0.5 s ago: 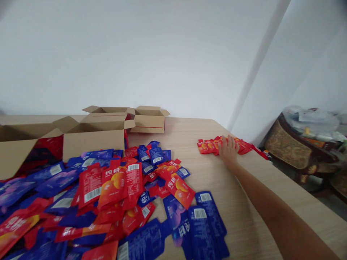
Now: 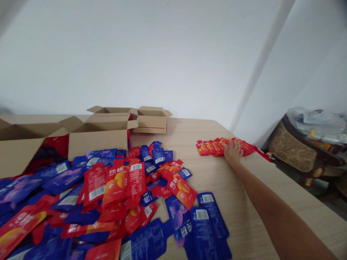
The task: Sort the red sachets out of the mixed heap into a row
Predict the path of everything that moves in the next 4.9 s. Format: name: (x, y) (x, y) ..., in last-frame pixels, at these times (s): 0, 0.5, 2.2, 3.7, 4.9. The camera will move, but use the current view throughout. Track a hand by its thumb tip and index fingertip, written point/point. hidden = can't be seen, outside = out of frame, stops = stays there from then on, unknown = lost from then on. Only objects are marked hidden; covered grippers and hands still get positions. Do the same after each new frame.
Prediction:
red sachet: (182, 191) (182, 191) (149, 248) outside outside
right hand: (226, 145)/(231, 139) (216, 184)/(212, 167) outside outside outside

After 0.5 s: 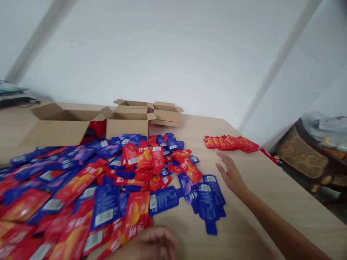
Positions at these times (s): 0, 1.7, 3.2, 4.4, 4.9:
red sachet: (191, 171) (167, 199) (163, 206) outside outside
left hand: (171, 256)/(175, 249) (157, 216)/(165, 205) (168, 234)/(167, 211) (168, 233)/(167, 246) (166, 234)/(164, 243)
right hand: (218, 166)/(216, 154) (164, 214)/(163, 209) (170, 210)/(175, 210) (169, 222)/(167, 227) (164, 231)/(161, 242)

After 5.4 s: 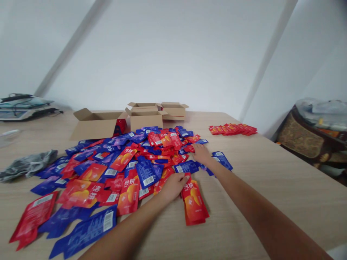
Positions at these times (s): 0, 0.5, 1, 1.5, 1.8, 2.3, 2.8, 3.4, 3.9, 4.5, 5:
red sachet: hidden (200, 151) (204, 200) (203, 177) (191, 165) (196, 163) (204, 165) (204, 177) (210, 179) stops
red sachet: hidden hidden hidden hidden hidden hidden (174, 185) (171, 178) (200, 173) (209, 164) (213, 176)
left hand: (189, 176)/(188, 185) (187, 171)/(188, 168) (196, 174)/(192, 178) (197, 171)/(196, 193) (197, 174)/(194, 184) (193, 175)/(188, 185) (178, 193)/(174, 177) (177, 170)/(176, 164) (191, 179)/(184, 184) (174, 158)/(170, 168) (172, 175)/(172, 174)
right hand: (195, 153)/(193, 145) (203, 145)/(198, 144) (193, 180)/(189, 181) (200, 163)/(197, 168) (196, 169)/(194, 174) (199, 172)/(198, 171) (207, 170)/(211, 174) (200, 166)/(198, 170) (206, 162)/(206, 172) (214, 157)/(216, 167) (216, 161)/(223, 180)

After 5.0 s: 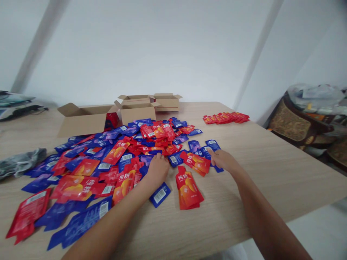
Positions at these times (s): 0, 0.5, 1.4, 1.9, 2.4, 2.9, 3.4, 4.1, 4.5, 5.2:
red sachet: hidden hidden (181, 168) (201, 157) (202, 161) hidden hidden (207, 162) (207, 162) hidden
red sachet: hidden hidden hidden hidden hidden (174, 150) (187, 168) (198, 153) (204, 149) (201, 146)
left hand: (165, 165)/(166, 164) (160, 150)/(160, 151) (176, 154)/(168, 160) (162, 146)/(163, 153) (166, 156)/(166, 157) (172, 146)/(174, 145) (179, 150)/(176, 149) (162, 141)/(167, 157) (174, 152)/(174, 152) (162, 137)/(163, 142)
right hand: (207, 149)/(214, 166) (195, 151)/(192, 163) (186, 165)/(185, 166) (201, 153)/(200, 157) (199, 155)/(199, 156) (191, 152)/(182, 159) (186, 163)/(181, 159) (202, 148)/(201, 156) (206, 144)/(205, 153) (204, 151)/(204, 152)

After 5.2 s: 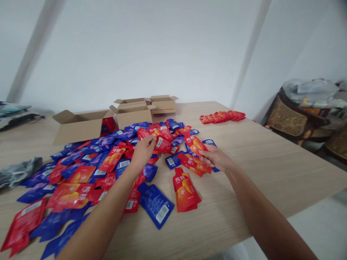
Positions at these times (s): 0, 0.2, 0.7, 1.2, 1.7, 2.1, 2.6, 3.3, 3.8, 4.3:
red sachet: (186, 192) (186, 192) (186, 192) (186, 192) (186, 192) (186, 192) (186, 192) (186, 192) (186, 192) (188, 200)
red sachet: (196, 147) (195, 142) (187, 143) (180, 158) (187, 152) (203, 145) (204, 152) hidden hidden hidden
red sachet: (162, 144) (168, 145) (178, 146) (173, 154) (180, 151) (197, 149) (197, 154) hidden hidden hidden
red sachet: hidden hidden hidden hidden hidden hidden hidden (179, 147) (186, 153) (203, 156)
left hand: (157, 140)/(159, 145) (157, 140)/(159, 143) (182, 164)/(189, 155) (177, 152)/(172, 146) (164, 144)/(164, 142) (170, 155)/(178, 151) (176, 151)/(179, 150) (170, 147)/(167, 147) (194, 163)/(186, 155) (204, 174)/(201, 194)
right hand: (199, 152)/(199, 153) (199, 149)/(202, 156) (191, 149)/(184, 149) (182, 166)/(177, 156) (189, 161)/(186, 155) (204, 154)/(203, 152) (206, 153)/(205, 157) (193, 147)/(189, 147) (198, 146)/(197, 145) (209, 140)/(208, 143)

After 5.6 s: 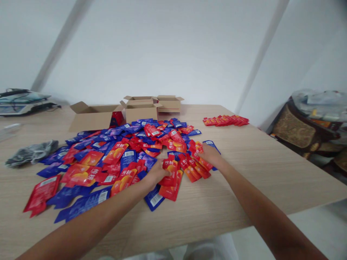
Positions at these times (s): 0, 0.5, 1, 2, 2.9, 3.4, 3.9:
red sachet: (171, 182) (189, 172) (186, 177) hidden hidden hidden hidden
stack of red sachets: hidden (197, 166) (193, 169) (179, 168) (182, 164) (185, 158) (195, 147)
left hand: (173, 172)/(170, 160) (187, 160)/(183, 151) (192, 169)/(186, 158) (175, 171)/(172, 148) (178, 177)/(178, 155) (182, 166)/(184, 149) (197, 146)/(196, 136)
right hand: (197, 153)/(202, 148) (198, 157)/(198, 161) (199, 160)/(200, 162) (179, 175)/(194, 146) (179, 175)/(184, 153) (184, 162)/(187, 152) (195, 144)/(190, 145)

